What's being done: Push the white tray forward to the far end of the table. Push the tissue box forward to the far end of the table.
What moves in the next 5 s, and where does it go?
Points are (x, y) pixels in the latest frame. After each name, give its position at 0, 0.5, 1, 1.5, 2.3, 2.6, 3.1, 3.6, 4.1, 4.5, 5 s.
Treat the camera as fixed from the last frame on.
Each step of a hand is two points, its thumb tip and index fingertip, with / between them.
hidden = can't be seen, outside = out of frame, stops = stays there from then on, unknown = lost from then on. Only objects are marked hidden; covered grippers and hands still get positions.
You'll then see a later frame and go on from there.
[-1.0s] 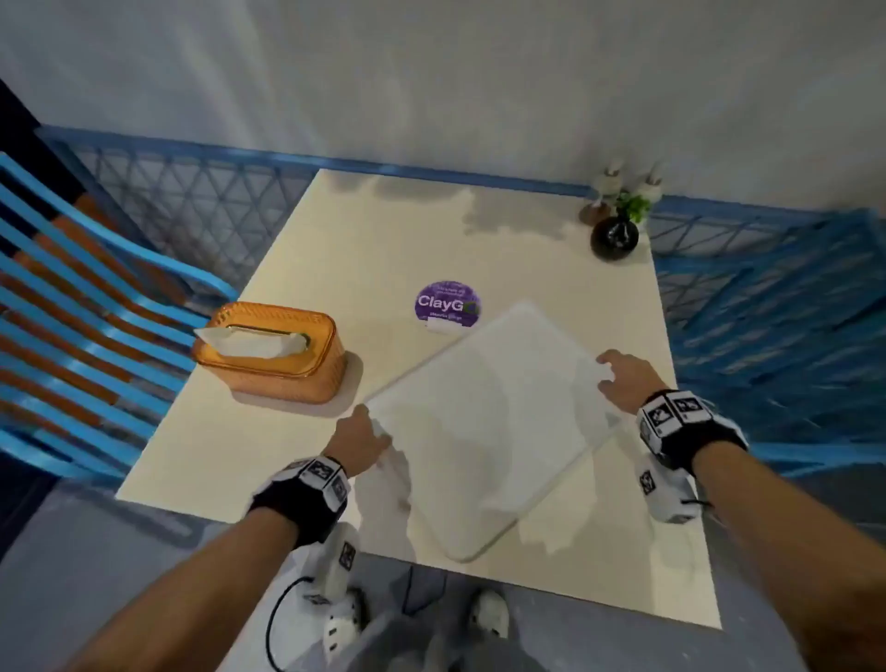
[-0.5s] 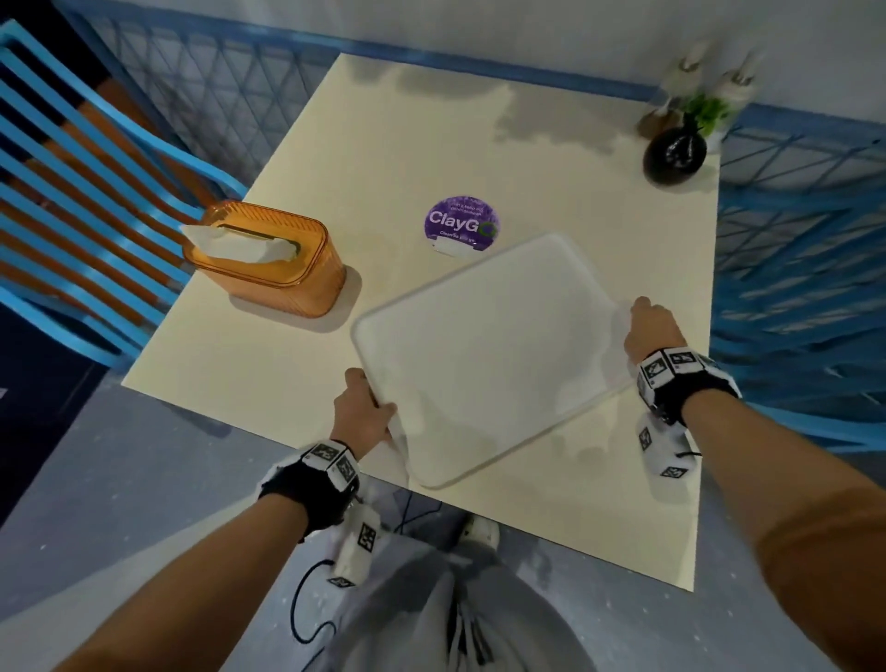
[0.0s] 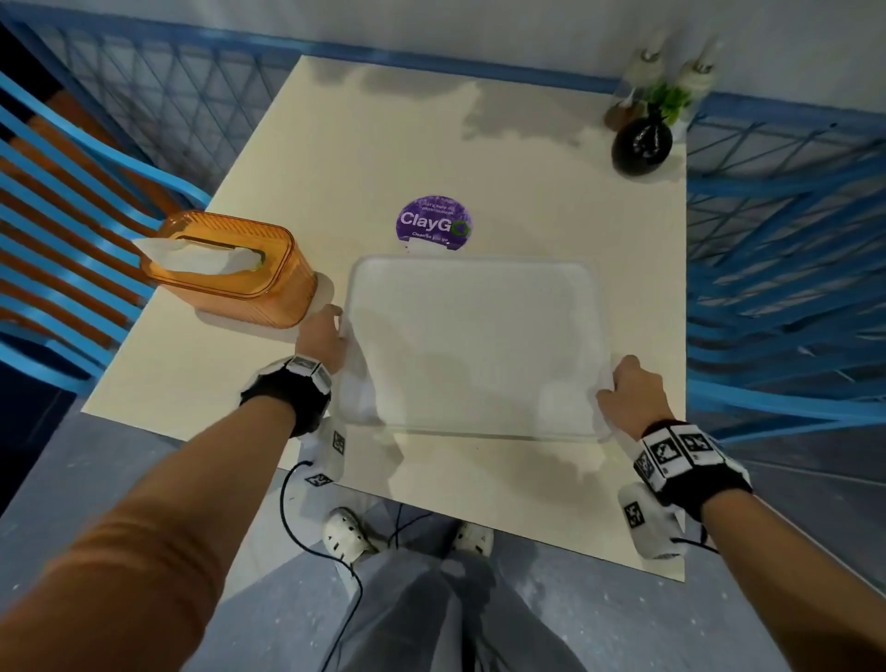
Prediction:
white rectangular tray: (473, 345) (474, 347) (475, 259) (475, 173) (486, 135) stops
orange tissue box: (230, 269) (230, 269) (230, 269) (230, 269) (230, 269) (230, 269) (230, 269) (230, 269) (229, 266) (239, 237) (287, 110)
left hand: (343, 335)/(338, 314) (329, 397)/(332, 383) (344, 296)/(344, 285) (352, 191)/(354, 188) (376, 161)/(375, 156) (377, 140)/(369, 139) (337, 134)/(346, 127) (100, 252)/(116, 248) (157, 235)/(179, 257) (182, 211)/(203, 232) (244, 79)/(258, 111)
right hand: (602, 391)/(619, 380) (604, 422)/(612, 415) (587, 326)/(594, 316) (574, 233)/(580, 222) (585, 194)/(586, 193) (580, 180)/(590, 178) (486, 201)/(483, 197) (308, 292)/(316, 284) (264, 245)/(285, 269) (263, 227)/(279, 241) (311, 97)/(326, 114)

